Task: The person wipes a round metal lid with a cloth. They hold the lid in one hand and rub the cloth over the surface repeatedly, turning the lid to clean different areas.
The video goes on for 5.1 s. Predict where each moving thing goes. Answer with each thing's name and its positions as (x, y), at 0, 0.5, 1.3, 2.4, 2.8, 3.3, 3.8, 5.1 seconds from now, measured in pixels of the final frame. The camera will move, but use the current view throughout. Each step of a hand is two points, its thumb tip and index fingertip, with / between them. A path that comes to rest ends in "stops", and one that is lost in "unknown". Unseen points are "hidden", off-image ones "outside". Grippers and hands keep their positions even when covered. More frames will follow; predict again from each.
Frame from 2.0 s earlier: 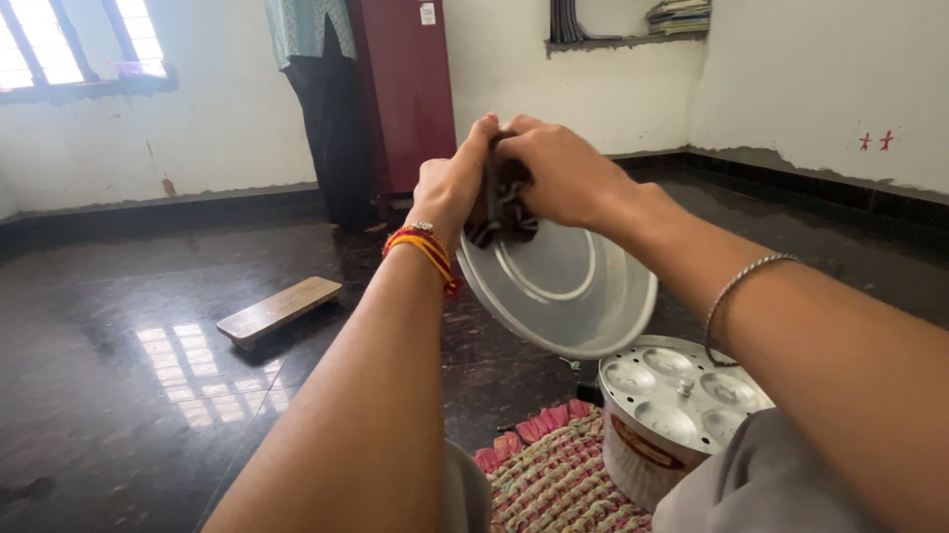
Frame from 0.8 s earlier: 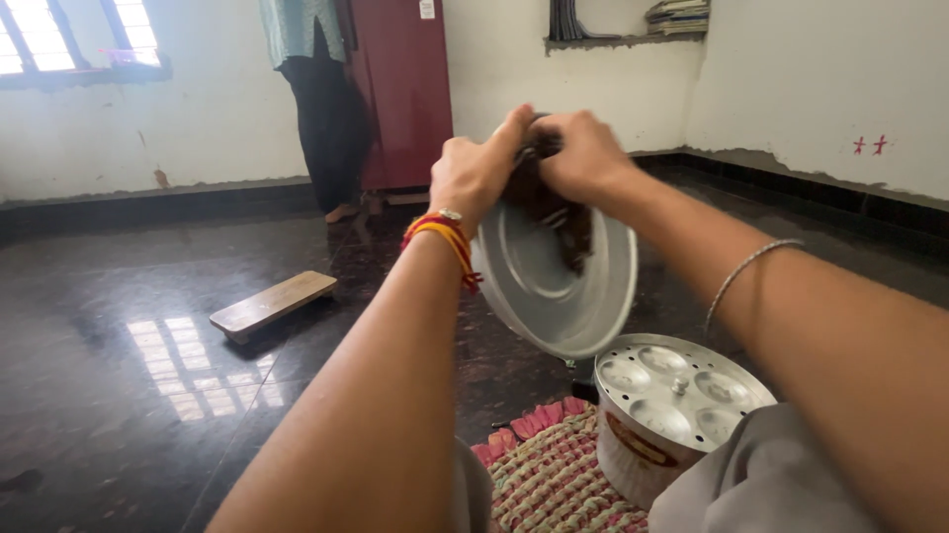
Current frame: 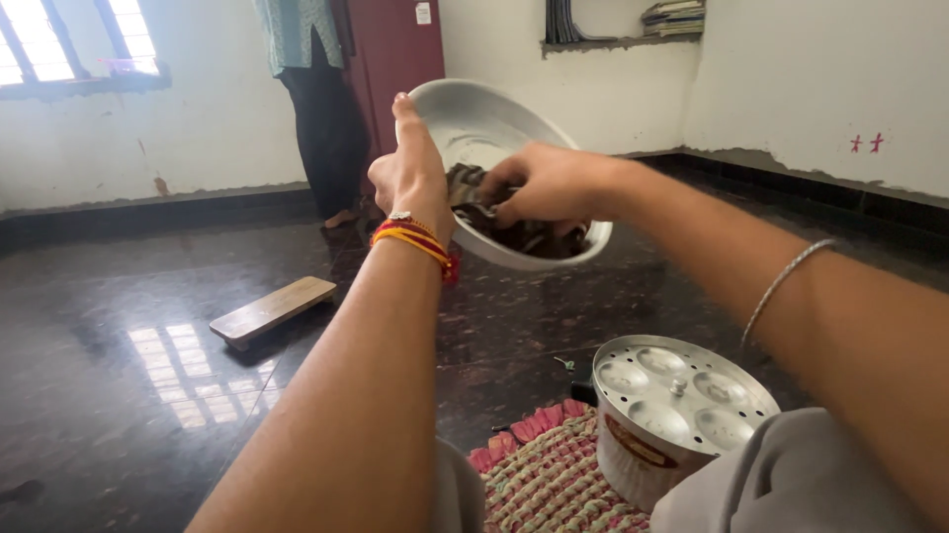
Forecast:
round metal lid: (504, 166) (550, 224) (523, 147) (523, 141) (563, 226) (531, 147) (501, 137) (525, 158)
brown striped cloth: (512, 219) (559, 172) (504, 202) (488, 186) (557, 170) (590, 207) (523, 222) (691, 150)
left hand: (402, 92)/(410, 159) (540, 77)/(505, 140) (419, 55)/(436, 130) (412, 58)/(414, 128) (533, 71)/(481, 126) (461, 33)/(470, 123) (413, 44)/(427, 127) (387, 166)/(415, 188)
right hand: (501, 218)/(485, 196) (555, 125)/(543, 106) (487, 178)/(464, 154) (505, 183)/(478, 160) (543, 121)/(529, 103) (605, 195)/(585, 175) (463, 178)/(447, 169) (631, 35)/(607, 69)

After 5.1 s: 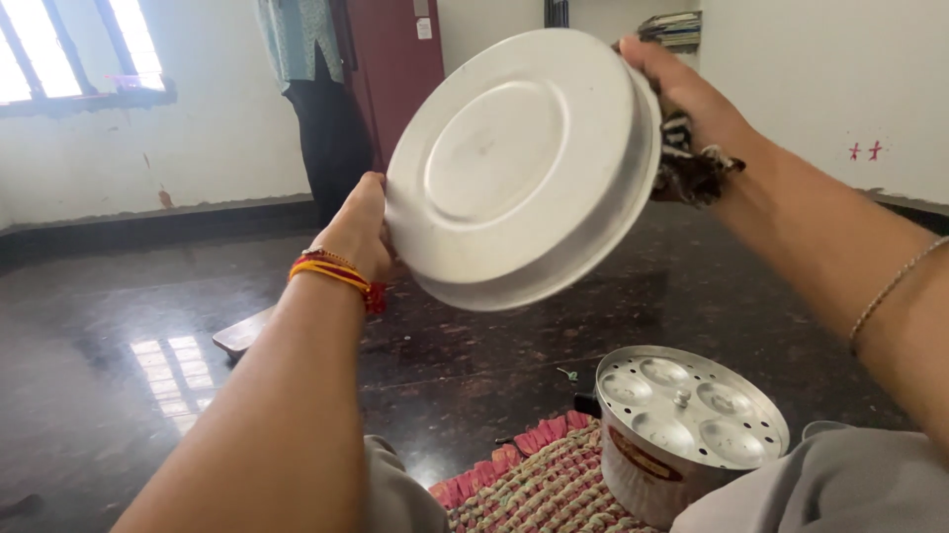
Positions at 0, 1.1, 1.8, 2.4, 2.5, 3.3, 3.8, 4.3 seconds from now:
round metal lid: (519, 169) (531, 267) (481, 189) (496, 240) (501, 239) (482, 266) (483, 253) (463, 284)
brown striped cloth: (685, 160) (463, 193) (545, 183) (554, 196) (575, 204) (527, 206) (593, 209) (516, 183)
left hand: (381, 178)/(410, 199) (413, 177)/(432, 191) (390, 171)/(418, 177) (441, 100)/(451, 154) (449, 100)/(457, 153) (428, 95)/(445, 167) (443, 108)/(448, 166) (445, 120)/(443, 172)
right hand: (622, 47)/(599, 80) (448, 206)/(442, 180) (554, 200)/(539, 177) (517, 153)/(522, 148) (527, 151)/(537, 150) (475, 176)/(487, 150) (553, 167)/(561, 182) (490, 222)/(502, 150)

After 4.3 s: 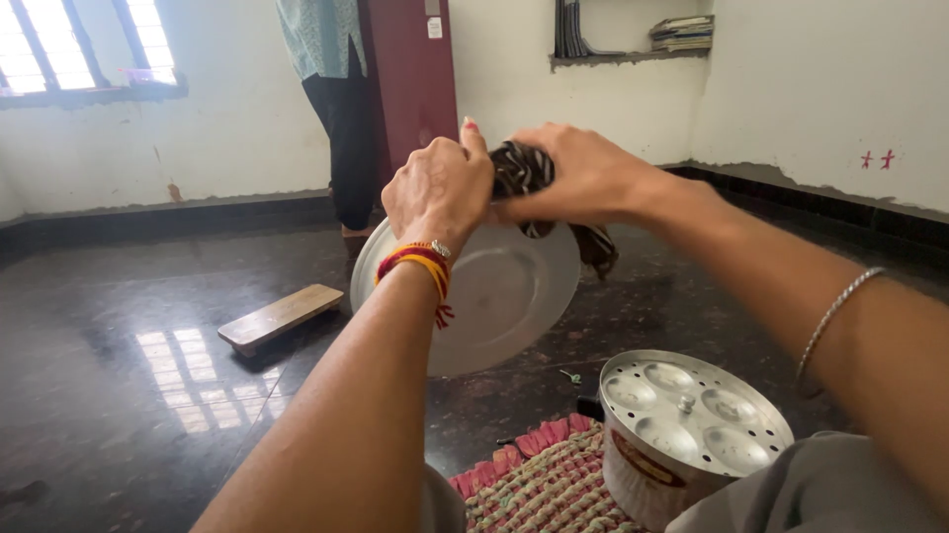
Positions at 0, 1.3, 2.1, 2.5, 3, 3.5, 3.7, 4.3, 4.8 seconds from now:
round metal lid: (477, 284) (489, 285) (470, 227) (531, 256) (505, 189) (505, 149) (515, 144) (460, 188) (454, 159)
brown striped cloth: (534, 185) (542, 203) (519, 192) (542, 138) (507, 185) (510, 161) (521, 165) (536, 179) (448, 162)
left hand: (466, 121)/(461, 173) (490, 122)/(480, 178) (413, 196)/(419, 202) (433, 191)/(436, 172) (411, 179)/(392, 165) (396, 152)/(389, 123) (422, 143)/(365, 82) (537, 144)/(535, 104) (419, 114)/(376, 104)
right hand: (508, 224)/(520, 152) (522, 253)/(530, 207) (510, 221)/(507, 197) (530, 145)/(540, 87) (573, 111)/(610, 69) (611, 113)/(586, 143) (633, 126)/(612, 142) (557, 91)/(538, 109) (559, 65)/(545, 69)

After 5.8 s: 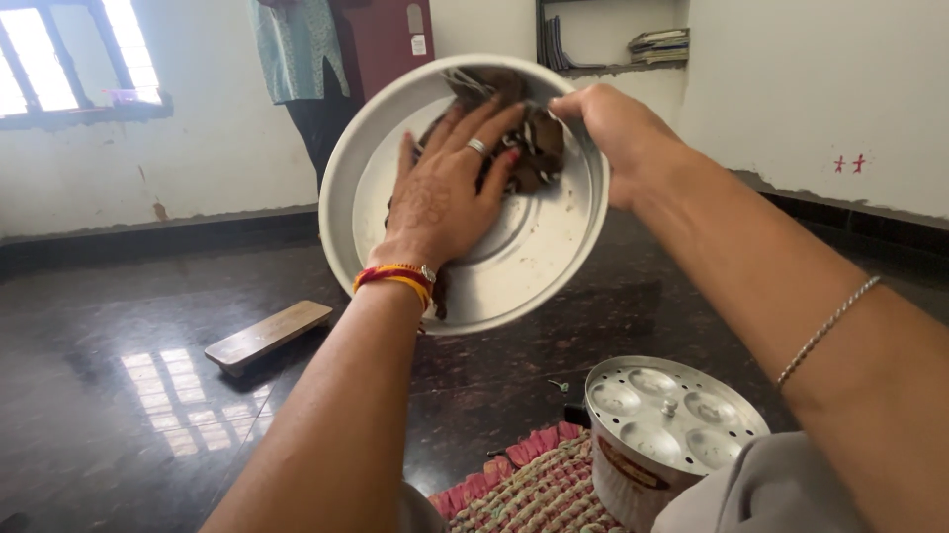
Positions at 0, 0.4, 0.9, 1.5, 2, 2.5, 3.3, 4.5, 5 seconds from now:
round metal lid: (466, 195) (469, 164) (469, 183) (479, 149) (455, 215) (487, 229) (488, 104) (616, 185) (511, 241)
brown striped cloth: (501, 136) (421, 131) (502, 139) (488, 137) (477, 117) (408, 109) (450, 228) (601, 159) (580, 116)
left hand: (505, 161)/(516, 108) (432, 150)/(400, 131) (544, 149)/(537, 110) (479, 175)/(480, 138) (493, 167)/(474, 73) (403, 163)/(368, 73) (418, 183)/(408, 187) (556, 133)/(590, 87) (564, 79)/(542, 110)
right hand: (557, 98)/(535, 115) (566, 88)/(563, 101) (551, 87)/(543, 84) (591, 84)/(583, 91) (526, 100)/(514, 90) (503, 95)/(496, 101) (593, 39)/(609, 5) (640, 130)/(614, 129) (576, 112)/(555, 131)

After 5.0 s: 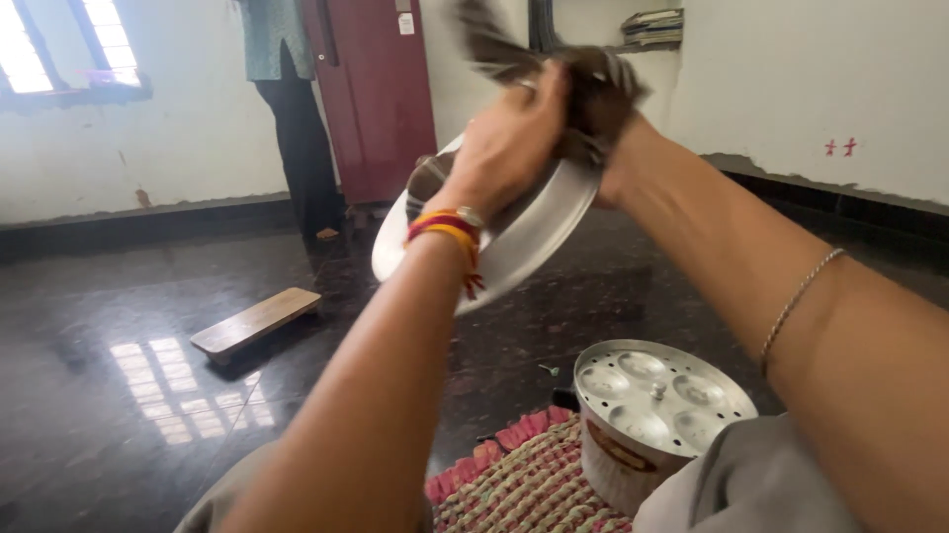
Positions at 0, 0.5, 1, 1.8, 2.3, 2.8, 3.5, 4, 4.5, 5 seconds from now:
round metal lid: (501, 230) (534, 136) (501, 218) (533, 229) (540, 128) (558, 172) (541, 119) (521, 211) (517, 137) (525, 224)
brown striped cloth: (571, 101) (500, 104) (505, 92) (568, 116) (460, 122) (558, 112) (473, 118) (514, 108) (463, 152) (483, 96)
left hand: (555, 62)/(532, 94) (496, 127)/(474, 118) (491, 108)/(469, 50) (547, 135)/(548, 101) (471, 144)/(465, 117) (554, 136)/(547, 117) (477, 143)/(464, 116) (513, 133)/(497, 73) (469, 157)/(463, 151) (466, 100)/(451, 88)
right hand: (566, 97)/(545, 117) (649, 57)/(610, 62) (565, 71)/(524, 95) (606, 83)/(572, 98) (658, 27)/(609, 38) (642, 40)/(598, 69) outside/(611, 18) (581, 72)/(557, 100) (600, 3)/(573, 63) (498, 87)/(499, 150)

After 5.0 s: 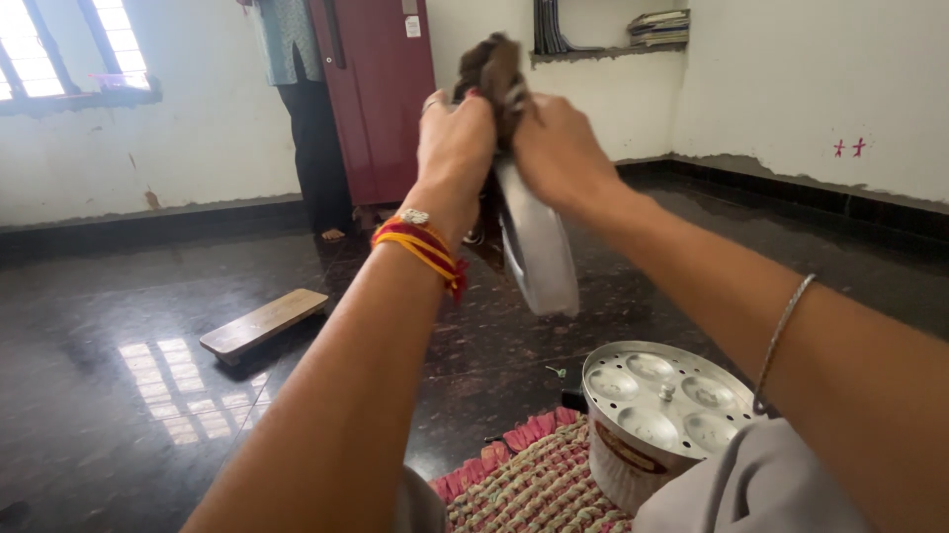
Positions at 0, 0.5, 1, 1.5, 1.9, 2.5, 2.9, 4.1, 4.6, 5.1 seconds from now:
round metal lid: (534, 222) (519, 227) (569, 231) (517, 188) (520, 239) (530, 194) (501, 188) (512, 192) (558, 215) (546, 213)
brown striped cloth: (492, 96) (462, 100) (579, 128) (479, 217) (485, 151) (480, 207) (452, 220) (454, 183) (600, 102) (536, 100)
left hand: (475, 100)/(460, 89) (460, 97)/(451, 73) (561, 129)/(563, 76) (431, 105)/(444, 91) (482, 114)/(478, 102) (432, 80)/(423, 61) (401, 110)/(420, 114) (431, 89)/(437, 78) (581, 103)/(581, 48) (520, 107)/(524, 105)
right hand: (508, 87)/(508, 149) (508, 60)/(511, 149) (624, 50)/(561, 96) (463, 124)/(486, 170) (524, 76)/(494, 120) (470, 73)/(502, 147) (459, 111)/(488, 170) (447, 80)/(416, 135) (638, 15)/(572, 70) (576, 16)/(510, 90)

